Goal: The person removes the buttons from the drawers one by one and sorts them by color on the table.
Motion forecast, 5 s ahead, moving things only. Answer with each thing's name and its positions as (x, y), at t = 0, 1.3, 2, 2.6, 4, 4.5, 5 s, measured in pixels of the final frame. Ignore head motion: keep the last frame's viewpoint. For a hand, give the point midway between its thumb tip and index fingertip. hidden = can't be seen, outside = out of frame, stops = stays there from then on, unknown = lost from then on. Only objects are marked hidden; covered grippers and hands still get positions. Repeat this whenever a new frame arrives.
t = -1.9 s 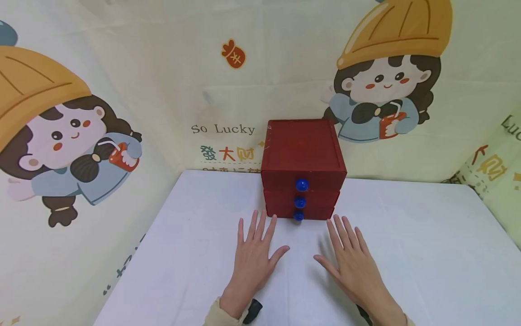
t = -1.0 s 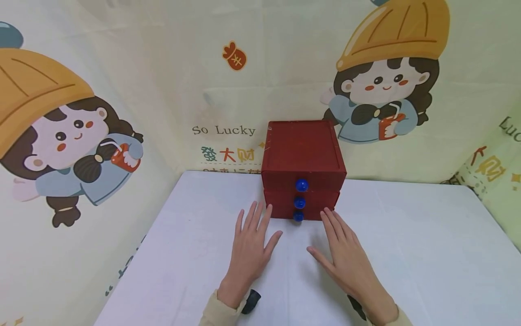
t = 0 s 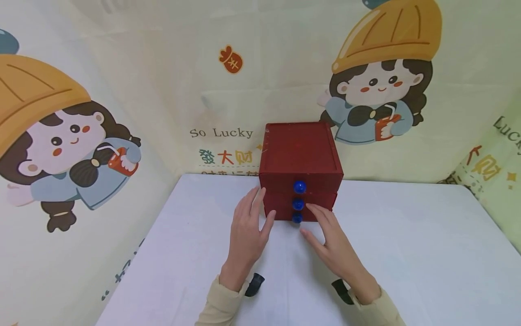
left hand: (270, 201) (262, 177) (267, 165) (269, 165) (267, 164) stops
right hand: (305, 220) (300, 202) (298, 196) (298, 187) (297, 191) (298, 193) (298, 197)

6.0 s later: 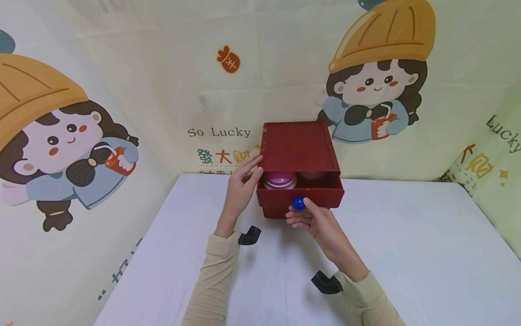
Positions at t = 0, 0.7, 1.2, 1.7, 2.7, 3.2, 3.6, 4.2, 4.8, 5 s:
red drawer with blue knob: (300, 193) (300, 196) (301, 197) (301, 199) (302, 204) (302, 206) (302, 207) (303, 210) stops
right hand: (297, 205) (297, 211) (298, 215) (298, 220) (299, 230) (299, 233) (299, 235) (301, 240) (299, 244) (299, 246)

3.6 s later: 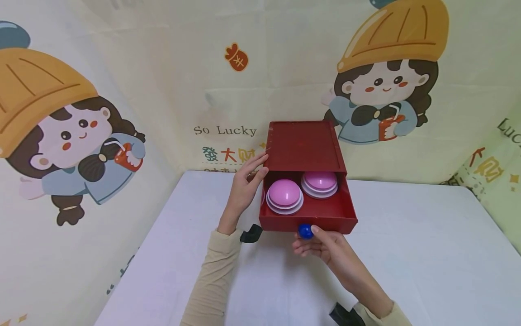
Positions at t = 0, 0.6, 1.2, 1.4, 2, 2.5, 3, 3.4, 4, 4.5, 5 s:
right hand: (304, 234) (305, 239) (304, 243) (303, 246) (306, 246) (313, 248) (321, 248) (331, 242) (336, 228) (333, 211) (323, 199)

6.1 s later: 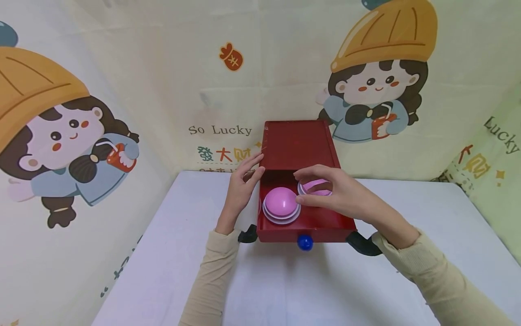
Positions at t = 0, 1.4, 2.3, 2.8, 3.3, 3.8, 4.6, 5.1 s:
pink button with white base: (281, 205) (281, 205) (281, 204) (281, 203) (284, 201) (288, 196) (301, 184) (315, 182)
right hand: (298, 189) (284, 188) (279, 204) (277, 206) (279, 206) (283, 199) (300, 184) (317, 182)

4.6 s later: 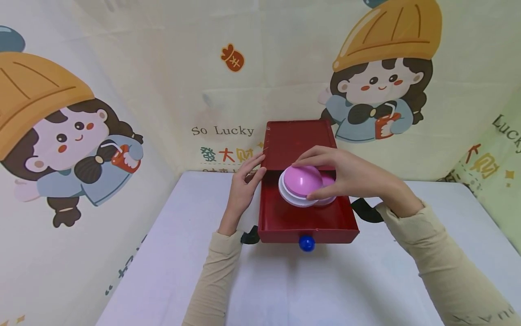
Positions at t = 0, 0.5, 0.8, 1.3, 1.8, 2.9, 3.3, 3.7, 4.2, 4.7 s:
pink button with white base: (301, 185) (316, 182) (324, 182) (341, 184) (357, 185) (369, 190) (367, 197) (365, 202) (360, 209) (357, 213)
right hand: (300, 185) (318, 182) (328, 183) (342, 186) (360, 186) (375, 189) (369, 197) (366, 203) (360, 210) (357, 214)

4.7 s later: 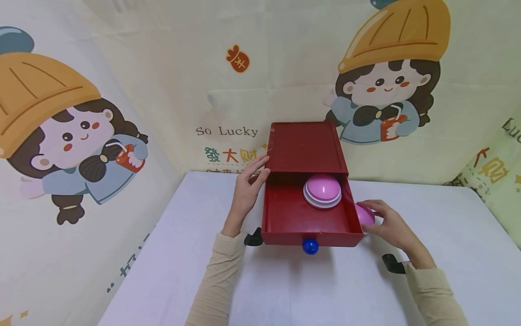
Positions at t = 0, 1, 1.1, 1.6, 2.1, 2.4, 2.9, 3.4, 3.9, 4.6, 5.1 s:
right hand: (361, 217) (358, 219) (359, 218) (361, 208) (361, 199) (363, 195) (356, 190) (341, 190) (330, 190) (325, 190) (318, 195)

